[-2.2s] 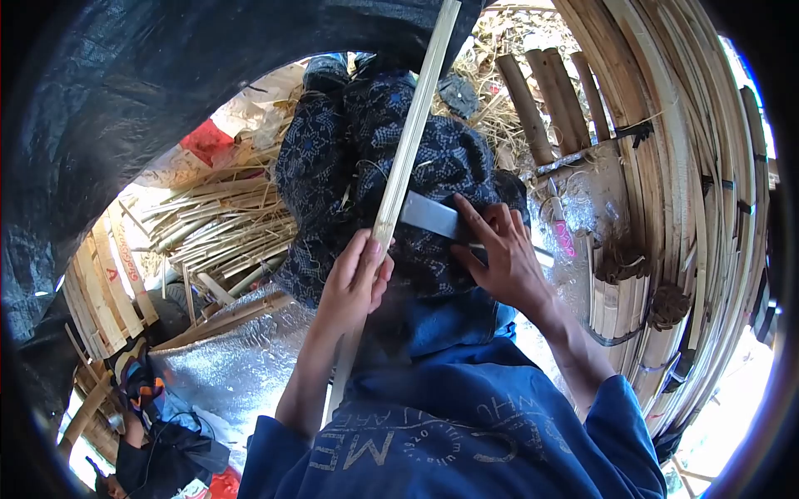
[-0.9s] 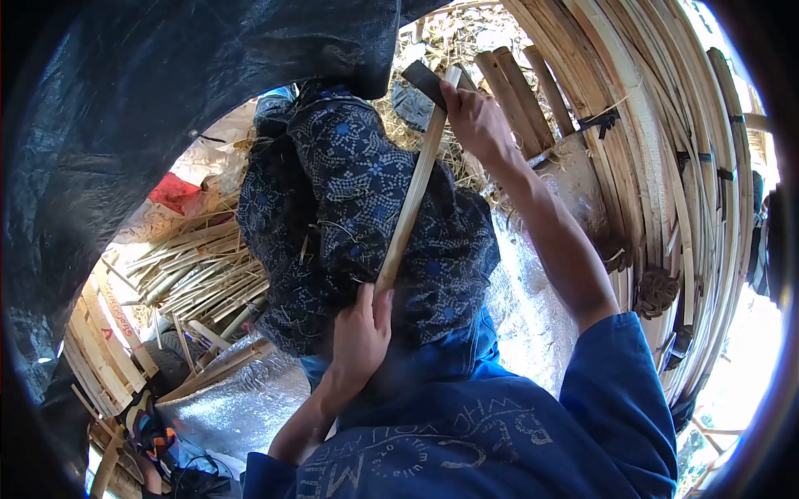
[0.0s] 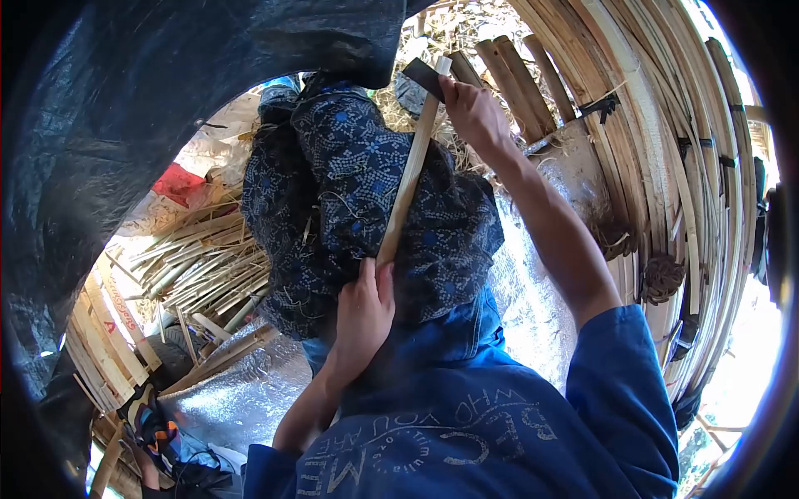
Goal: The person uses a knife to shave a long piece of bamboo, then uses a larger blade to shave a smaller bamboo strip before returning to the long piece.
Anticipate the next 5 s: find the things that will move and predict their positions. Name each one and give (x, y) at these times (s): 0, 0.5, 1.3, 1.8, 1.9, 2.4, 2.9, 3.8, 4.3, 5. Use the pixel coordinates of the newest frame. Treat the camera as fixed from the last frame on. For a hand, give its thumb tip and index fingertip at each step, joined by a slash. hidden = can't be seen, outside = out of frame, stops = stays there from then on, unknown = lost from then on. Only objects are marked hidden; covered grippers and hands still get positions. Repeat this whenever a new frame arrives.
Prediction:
long pale bamboo strip: (386, 256) (385, 259) (379, 207) (379, 201) (376, 202) (374, 215) (369, 232) (380, 246) (391, 250) (389, 254)
broad rectangular steel knife: (459, 104) (444, 123) (472, 127) (413, 239) (411, 243) (395, 267) (390, 286) (406, 294) (413, 297) (416, 298)
left hand: (389, 267)/(381, 274) (387, 267)/(381, 277) (377, 231)/(387, 236) (373, 244)/(383, 234) (377, 254)/(384, 245) (336, 276)/(368, 281) (347, 303)/(361, 311) (362, 314)/(386, 334) (368, 311)/(391, 326) (369, 317)/(391, 330)
right hand: (445, 79)/(453, 105) (428, 103)/(439, 125) (446, 111)/(453, 119) (390, 263)/(386, 176) (383, 263)/(396, 166) (370, 295)/(367, 210) (367, 313)/(364, 209) (384, 321)/(372, 242) (389, 323)/(383, 242) (395, 324)/(384, 256)

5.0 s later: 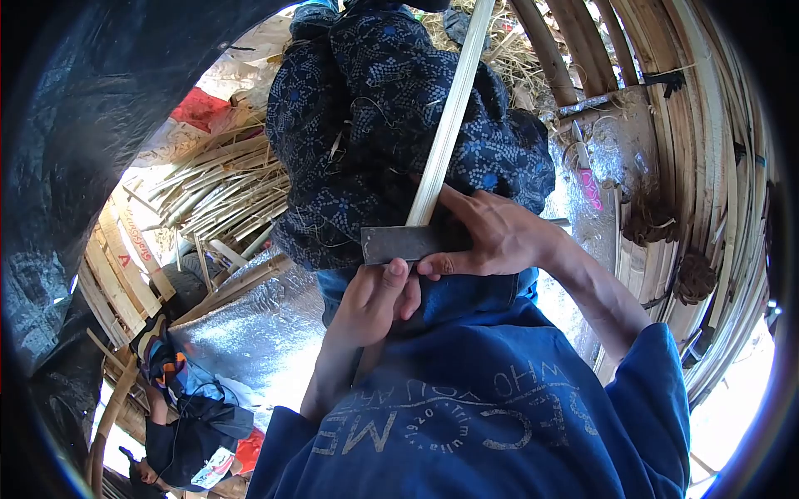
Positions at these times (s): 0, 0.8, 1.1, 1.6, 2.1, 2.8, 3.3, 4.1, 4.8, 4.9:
long pale bamboo strip: (431, 185) (423, 189) (421, 182) (406, 185) (471, 169) (488, 159) (493, 166) (501, 168) (519, 151) (522, 159)
broad rectangular steel knife: (456, 241) (456, 245) (450, 243) (443, 237) (508, 217) (573, 191) (547, 168) (595, 115) (573, 82) (577, 85)
left hand: (399, 256)/(421, 274) (393, 266)/(421, 270) (394, 253)/(416, 273) (376, 234)/(406, 262) (460, 176)/(464, 213) (510, 129)/(511, 161) (503, 148)/(511, 174) (502, 165)/(509, 193) (503, 180)/(509, 210) (504, 192)/(508, 225)
right hand: (428, 269)/(424, 187) (419, 270)/(430, 202) (415, 265)/(426, 202) (406, 246)/(429, 193) (491, 235)/(505, 177) (568, 174)/(556, 159) (538, 159)/(543, 177) (594, 72)/(577, 95) (570, 50)/(561, 87) (576, 56)/(562, 92)

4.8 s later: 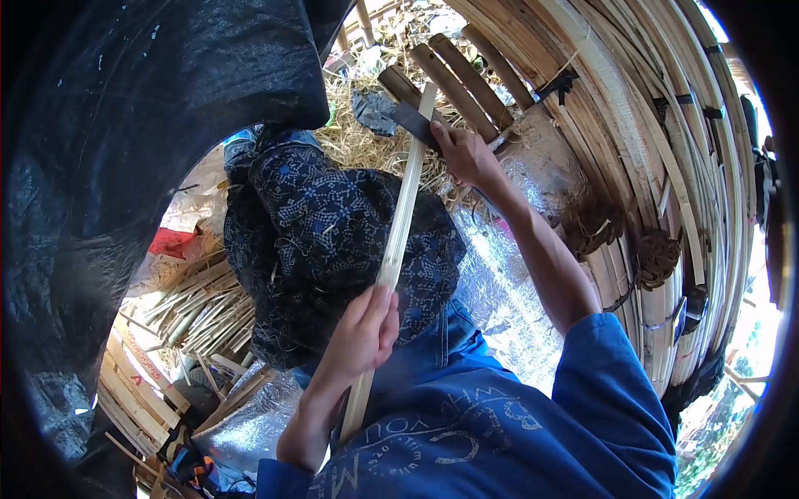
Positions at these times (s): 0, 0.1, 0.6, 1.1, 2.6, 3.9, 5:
long pale bamboo strip: (393, 256) (396, 262) (423, 264) (438, 253) (448, 256) (443, 262) (440, 267)
broad rectangular steel knife: (452, 150) (454, 152) (473, 168) (485, 150) (491, 168) (487, 181) (488, 186)
left hand: (385, 285)/(399, 305) (386, 296)/(400, 317) (420, 262)/(433, 283) (438, 258)/(448, 280) (452, 255)/(457, 279) (450, 256)/(452, 282) (449, 263)/(448, 290)
right hand: (438, 122)/(445, 157) (442, 127)/(445, 163) (469, 141)/(466, 171) (471, 123)/(464, 135) (492, 139)/(482, 169) (492, 158)/(478, 183) (490, 163)/(477, 188)

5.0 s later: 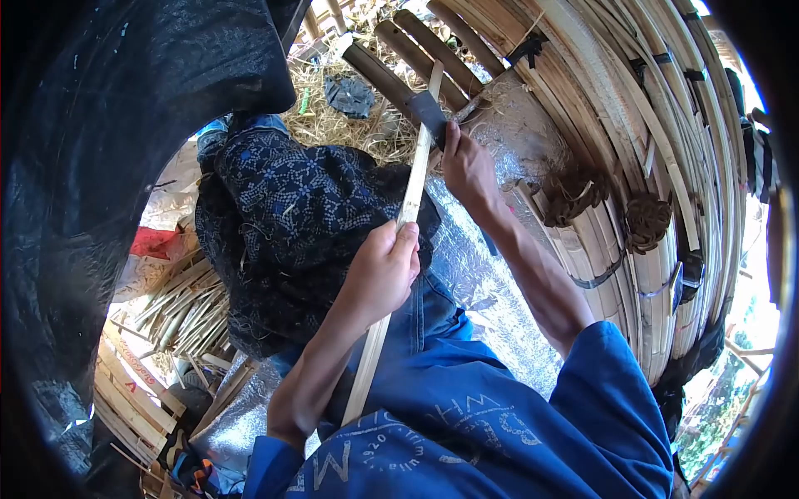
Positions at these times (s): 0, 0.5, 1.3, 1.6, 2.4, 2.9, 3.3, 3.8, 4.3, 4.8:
long pale bamboo strip: (404, 231) (403, 227) (398, 249) (392, 272) (388, 266) (392, 267) (397, 279) (400, 282) (403, 262) (420, 239)
broad rectangular steel knife: (457, 150) (464, 106) (453, 143) (448, 174) (453, 127) (442, 170) (442, 220) (465, 165) (448, 186) (445, 281)
left hand: (414, 226)/(415, 256) (407, 227)/(413, 253) (409, 226)/(413, 253) (414, 231)/(414, 253) (386, 270)/(408, 277) (383, 299)/(398, 319) (392, 304)/(402, 322) (393, 306)/(405, 324) (389, 305)/(399, 326) (383, 295)/(396, 314)
right hand: (456, 124)/(446, 153) (457, 77)/(458, 106) (448, 121)/(442, 155) (449, 147)/(441, 174) (445, 102)/(445, 132) (432, 149)/(436, 178) (433, 201)/(434, 224) (454, 143)/(453, 175) (449, 164)/(441, 184) (432, 279)/(427, 238)

